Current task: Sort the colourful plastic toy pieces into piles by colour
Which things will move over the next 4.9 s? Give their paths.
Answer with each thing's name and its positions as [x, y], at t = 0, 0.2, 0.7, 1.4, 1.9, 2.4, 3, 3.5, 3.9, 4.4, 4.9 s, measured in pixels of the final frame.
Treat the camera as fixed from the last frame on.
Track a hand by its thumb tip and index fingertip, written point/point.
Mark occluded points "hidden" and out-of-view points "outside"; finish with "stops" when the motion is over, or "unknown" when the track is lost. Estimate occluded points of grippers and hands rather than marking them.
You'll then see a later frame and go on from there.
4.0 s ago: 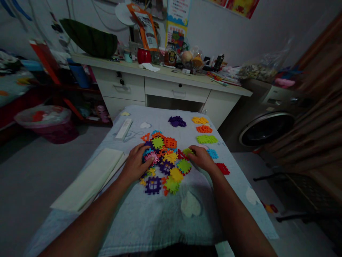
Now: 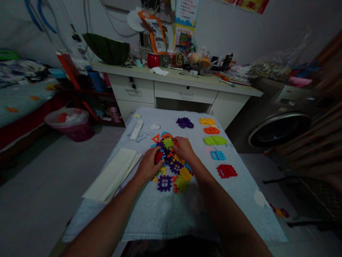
lime green plastic piece: [168, 143] [168, 142] [178, 137] [212, 141] hidden hidden hidden hidden hidden hidden hidden
light blue square piece: [191, 166] [191, 166] [191, 166] [191, 166] [191, 164] [194, 163] [204, 154] [221, 153] [221, 155] [222, 156] [224, 155]
left hand: [163, 159]/[162, 148] [163, 159]/[162, 148] [164, 160]/[162, 149] [166, 163]/[163, 150] [169, 171]/[163, 152] [169, 170]/[163, 152] [167, 168]/[164, 152] stops
right hand: [173, 146]/[172, 141] [166, 146]/[171, 138] [177, 142]/[180, 133] [209, 142]/[213, 138] [194, 167]/[193, 161] [198, 161]/[196, 158] [208, 157]/[207, 155] [226, 155]/[225, 152] [226, 157]/[225, 157] [222, 158]/[227, 154] [224, 156]/[228, 153]

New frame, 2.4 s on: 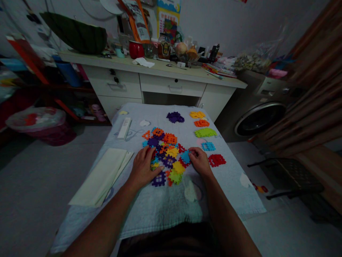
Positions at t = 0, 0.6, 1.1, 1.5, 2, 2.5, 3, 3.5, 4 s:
light blue square piece: [186, 156] [195, 147] [211, 144] [211, 146] stops
right hand: [190, 154]/[188, 151] [199, 149]/[198, 147] [216, 146]/[214, 143] [215, 148]/[215, 147] [212, 148]/[216, 145] [214, 146]/[218, 144] [215, 145]/[217, 144] [194, 152]/[193, 150] [185, 160]/[185, 156]

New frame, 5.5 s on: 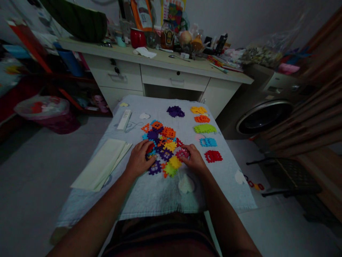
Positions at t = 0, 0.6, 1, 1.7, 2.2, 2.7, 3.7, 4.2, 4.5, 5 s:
red square lattice piece: [182, 154] [185, 152] [182, 154] [224, 152] [218, 153] [220, 155] hidden hidden hidden hidden
yellow square piece: [175, 162] [175, 162] [175, 162] [175, 162] [175, 162] [179, 160] [201, 116] [199, 112] [198, 109] [198, 109]
right hand: [181, 157]/[180, 148] [186, 152]/[185, 147] [181, 157]/[178, 152] [221, 150]/[223, 147] [211, 151]/[212, 147] [180, 165]/[179, 160] [204, 117]/[206, 116] unknown

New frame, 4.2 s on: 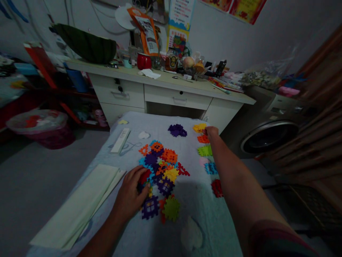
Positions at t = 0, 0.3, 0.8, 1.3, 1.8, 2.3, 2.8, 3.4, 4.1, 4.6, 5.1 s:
small orange piece: hidden hidden hidden hidden hidden hidden [179, 167] [177, 168] [210, 139] [209, 139] hidden
solid red square piece: [145, 176] [145, 177] [145, 177] [142, 178] [143, 179] [143, 179] [143, 179] [149, 174] [151, 168] stops
left hand: [148, 183]/[148, 170] [148, 183]/[148, 171] [148, 183]/[148, 171] [146, 183]/[148, 172] [147, 183]/[150, 173] [147, 183]/[150, 173] [149, 185]/[150, 174] [158, 211]/[155, 175] [153, 181]/[150, 165] [150, 176]/[148, 165] [152, 177]/[151, 166]

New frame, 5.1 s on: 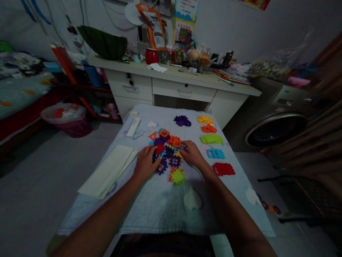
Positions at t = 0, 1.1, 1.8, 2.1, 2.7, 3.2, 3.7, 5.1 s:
orange square piece: [175, 142] [186, 144] [189, 140] [200, 130] [201, 127] hidden hidden hidden
orange square piece: hidden [174, 141] [174, 141] [174, 141] [174, 141] [174, 140] [184, 136] [202, 127]
left hand: [161, 157]/[159, 148] [163, 148]/[161, 142] [160, 149]/[160, 143] stops
right hand: [180, 151]/[179, 145] [190, 141]/[188, 140] [187, 142]/[190, 138] [200, 131]/[201, 129] [200, 129]/[198, 127] [174, 143]/[176, 137] [188, 134]/[186, 140] [202, 128]/[206, 127]

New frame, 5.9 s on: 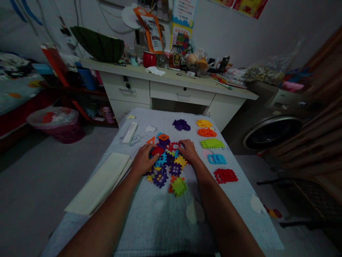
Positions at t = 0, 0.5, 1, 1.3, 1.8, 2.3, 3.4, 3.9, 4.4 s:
red open frame piece: [175, 147] [181, 144] [192, 147] [218, 163] [229, 173] hidden hidden hidden hidden
red triangle piece: [189, 160] [189, 160] [189, 160] [189, 160] [189, 160] [189, 160] [233, 168] [238, 175] [237, 177]
right hand: [178, 148]/[178, 143] [184, 143]/[186, 142] [196, 144]/[197, 143] [221, 159]/[220, 158] [229, 169]/[226, 170] [206, 162]/[203, 159] [235, 173]/[232, 167] [238, 177]/[235, 173] [189, 165]/[186, 159]

